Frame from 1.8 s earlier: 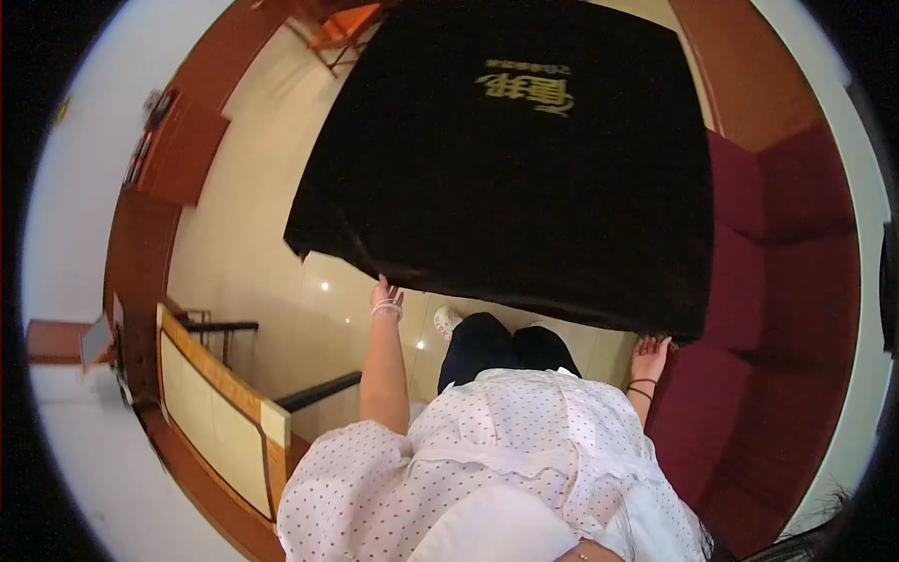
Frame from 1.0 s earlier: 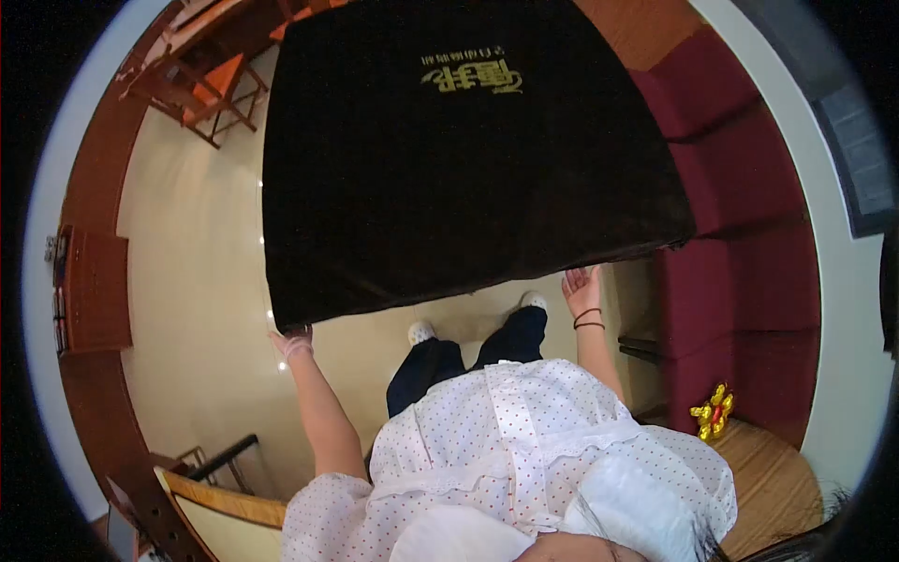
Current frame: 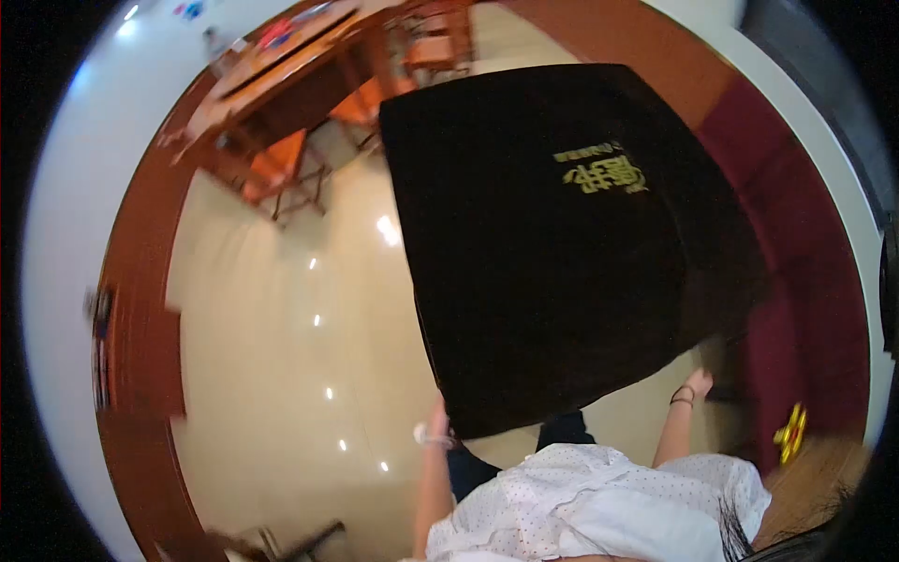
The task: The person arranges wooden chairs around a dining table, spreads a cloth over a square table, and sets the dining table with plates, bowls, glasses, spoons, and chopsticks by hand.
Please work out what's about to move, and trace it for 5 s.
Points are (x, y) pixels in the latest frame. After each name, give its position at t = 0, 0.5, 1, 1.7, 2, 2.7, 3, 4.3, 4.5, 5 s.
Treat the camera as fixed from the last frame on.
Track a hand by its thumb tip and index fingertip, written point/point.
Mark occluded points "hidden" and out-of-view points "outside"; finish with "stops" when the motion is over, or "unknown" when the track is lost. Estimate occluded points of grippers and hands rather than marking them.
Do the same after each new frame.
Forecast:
dark brown tablecloth with gold logo: (555, 232) (584, 219) (584, 219) (584, 219) (584, 219) (584, 219) (584, 219) (590, 202) (591, 180) (577, 166)
left hand: (436, 395)/(452, 396) (346, 390)/(349, 390) (356, 230)/(358, 209) (393, 104)/(402, 91) (386, 106)/(407, 96) (480, 104)/(478, 109) (530, 93)/(530, 99) (624, 95)/(624, 100) (625, 101)/(623, 104) (621, 106)/(619, 111)
right hand: (701, 365)/(697, 370) (489, 375)/(519, 368) (441, 264)/(471, 263) (399, 134)/(413, 132) (399, 137)/(412, 137) (446, 90)/(458, 92) (461, 97)/(463, 100) (473, 106)/(458, 110) (476, 110)/(458, 113) (450, 97)/(437, 102)

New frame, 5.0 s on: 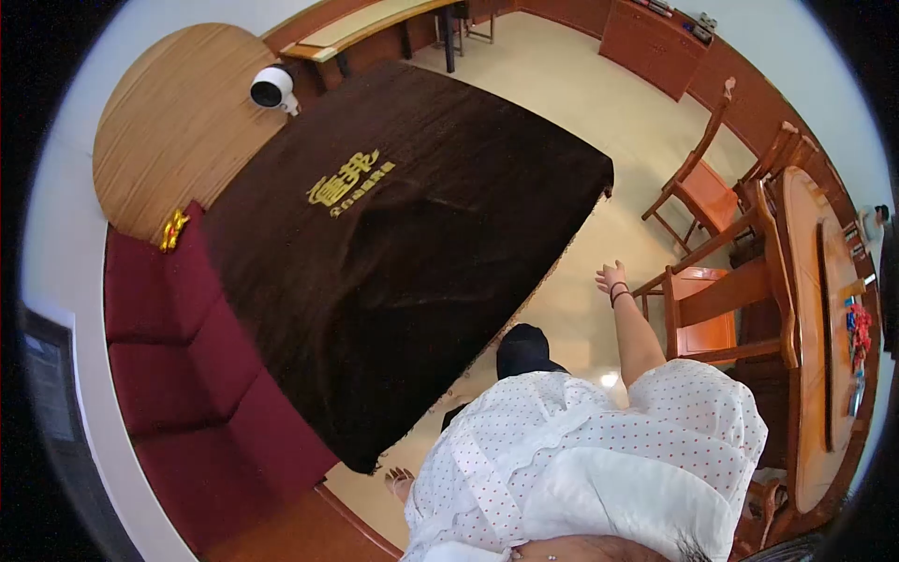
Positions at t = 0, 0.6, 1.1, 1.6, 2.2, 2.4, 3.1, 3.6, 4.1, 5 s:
dark brown tablecloth with gold logo: (393, 232) (407, 210) (396, 207) (384, 217) (390, 219) (394, 220) (370, 245) stops
left hand: (378, 477)/(380, 469) (419, 417)/(422, 411) (439, 396)/(443, 395) (442, 395)/(446, 391) (439, 400)/(441, 399) (437, 403)/(441, 401) (435, 421)/(436, 421) (450, 381)/(449, 391) (587, 489)/(589, 484) (673, 425)/(665, 420)
right hand: (603, 264)/(615, 259) (607, 168)/(601, 179) (610, 175)/(607, 186) (609, 185)/(613, 192) (611, 164)/(611, 169) (609, 148)/(614, 147) (554, 152)/(555, 131) (536, 260)/(514, 246) (548, 396)/(537, 400) outside

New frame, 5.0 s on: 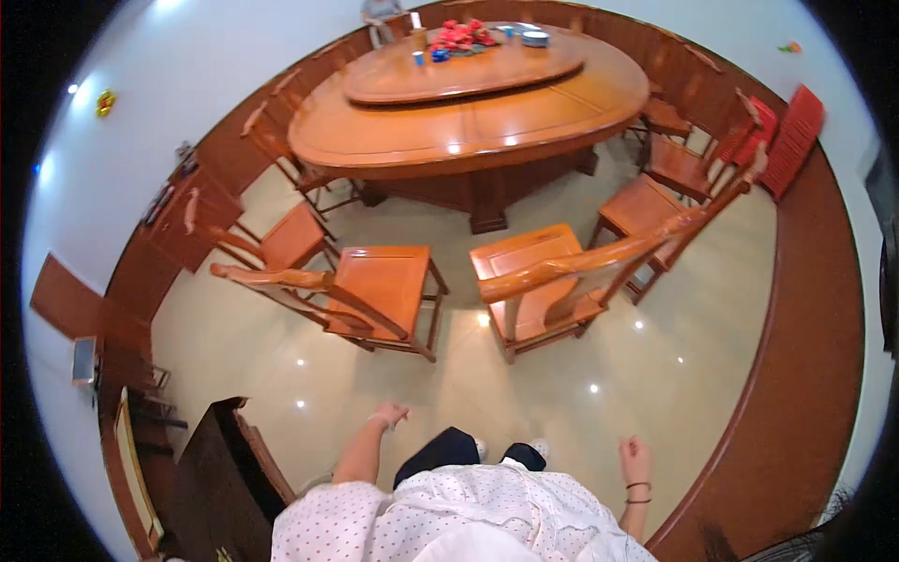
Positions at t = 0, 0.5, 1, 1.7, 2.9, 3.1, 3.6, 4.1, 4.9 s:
left hand: (408, 412)/(404, 419) (384, 472)/(387, 480) (452, 289)/(450, 295) (393, 293)/(386, 305) (499, 93)/(496, 78) (492, 84)/(495, 77) (478, 89)/(479, 79) (426, 99)/(433, 88) (464, 100)/(465, 89)
right hand: (620, 443)/(625, 449) (566, 250)/(565, 238) (556, 223)/(556, 237) (598, 280)/(604, 271) (549, 147)/(555, 136) (527, 137)/(534, 126) (497, 88)/(499, 77) (503, 111)/(511, 105) (528, 124)/(535, 119)

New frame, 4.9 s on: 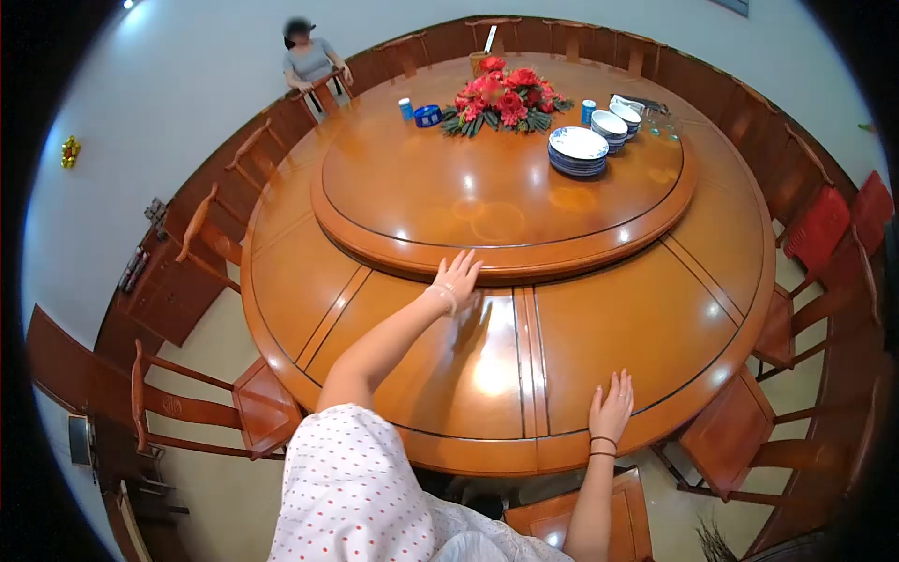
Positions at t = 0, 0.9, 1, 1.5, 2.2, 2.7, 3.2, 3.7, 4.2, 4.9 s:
round wooden lazy Susan: (503, 148) (390, 148) (397, 149) (456, 145) (410, 142) (424, 136) (458, 141) (490, 156) stops
blue and white floral plate: (579, 143) (579, 143) (579, 143) (579, 143) (579, 143) (501, 154) (452, 135) (410, 127) (360, 319) (357, 333)
left hand: (475, 297)/(477, 262) (392, 251)/(399, 227) (382, 247)/(389, 225) (373, 214)/(373, 195) (367, 207)/(371, 183) (410, 133)/(413, 139) (392, 126)/(393, 131) (361, 130)/(368, 128) (318, 299)/(327, 287) (327, 329)/(332, 312)
right hand: (603, 389)/(619, 375) (648, 400)/(657, 377) (648, 399)/(656, 378) (654, 397)/(663, 378) (423, 185)/(433, 169) (407, 173)/(431, 151) (389, 164)/(411, 143) (385, 170)/(410, 167) (350, 324)/(372, 322) (358, 355)/(387, 355)

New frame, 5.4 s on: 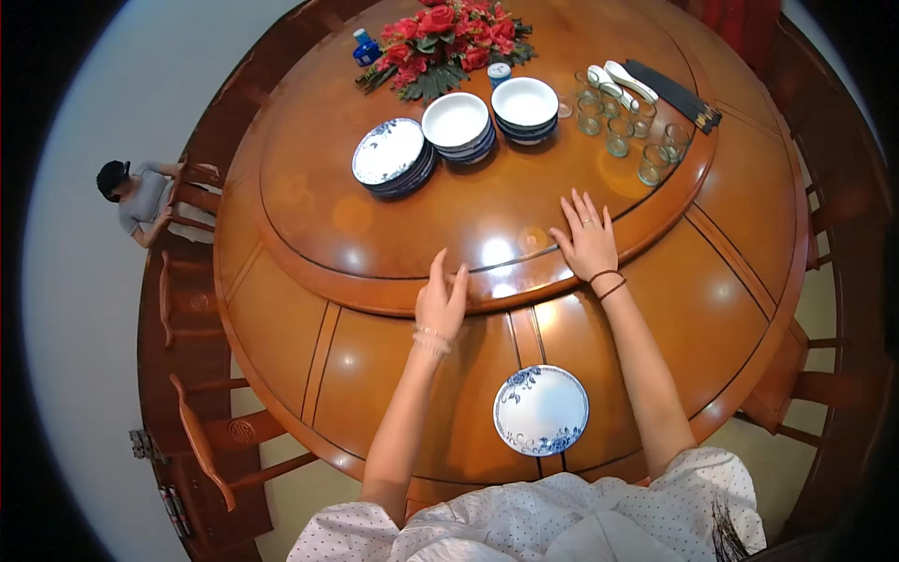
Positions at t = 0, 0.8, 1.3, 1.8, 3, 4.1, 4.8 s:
round wooden lazy Susan: (471, 119) (463, 121) (456, 150) (456, 150) (476, 150) (480, 155) (527, 115)
small white bowl with blue pattern: (455, 121) (427, 125) (505, 360) (541, 414) (559, 410) stops
small clear drinking glass: (653, 166) (653, 166) (653, 166) (653, 166) (547, 220) (569, 423) (608, 401)
left hand: (463, 272)/(442, 255) (413, 146)/(413, 141) (485, 381)/(466, 357) (520, 431)/(505, 408) (567, 235)/(530, 204) (547, 445)/(580, 452) (577, 266)/(565, 257)
right hand: (561, 231)/(571, 200) (514, 242)/(533, 216) (549, 354)/(545, 328) (573, 424)/(580, 402) (567, 296)/(574, 250) (560, 446)/(574, 420) (620, 283)/(628, 251)

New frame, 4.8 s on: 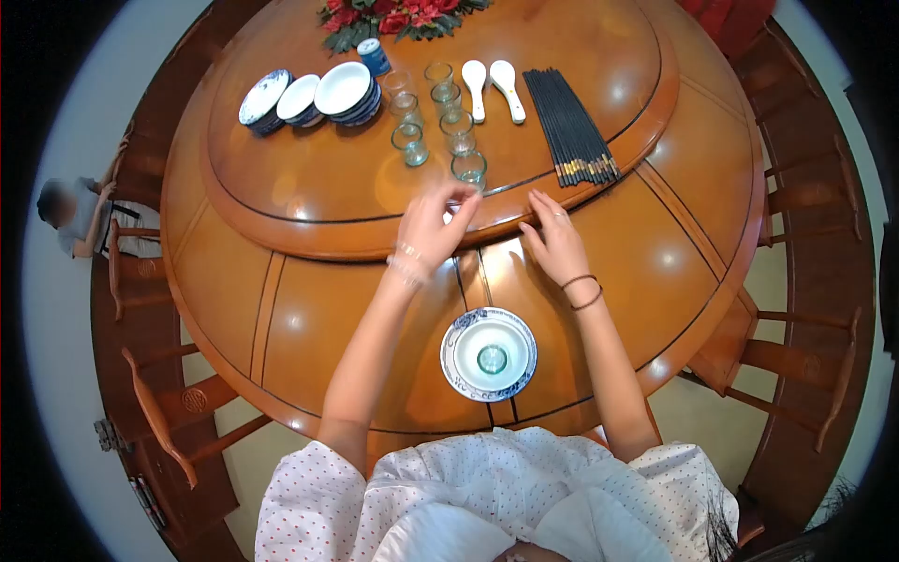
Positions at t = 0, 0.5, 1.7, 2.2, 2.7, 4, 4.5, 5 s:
round wooden lazy Susan: (435, 77) (457, 60) (500, 69) stops
white ceramic soup spoon: (507, 87) (504, 75) (491, 341) (502, 359) (507, 353) (510, 366) stops
pair of black chopsticks: hidden hidden hidden hidden hidden (594, 331) (560, 328) (562, 328)
left hand: (477, 200)/(469, 196) (526, 93)/(506, 95) (505, 375)/(492, 385) (510, 390)/(490, 391) (519, 383)/(498, 385) (610, 390)/(598, 404) (570, 377)/(575, 385) (572, 382)/(570, 400)
right hand: (528, 225)/(536, 195) (493, 218)/(505, 183) (515, 263)/(512, 235) (579, 324)/(583, 300) (598, 240)/(607, 230) (607, 409)/(601, 395) (576, 404)/(574, 392) (576, 401)/(574, 394)

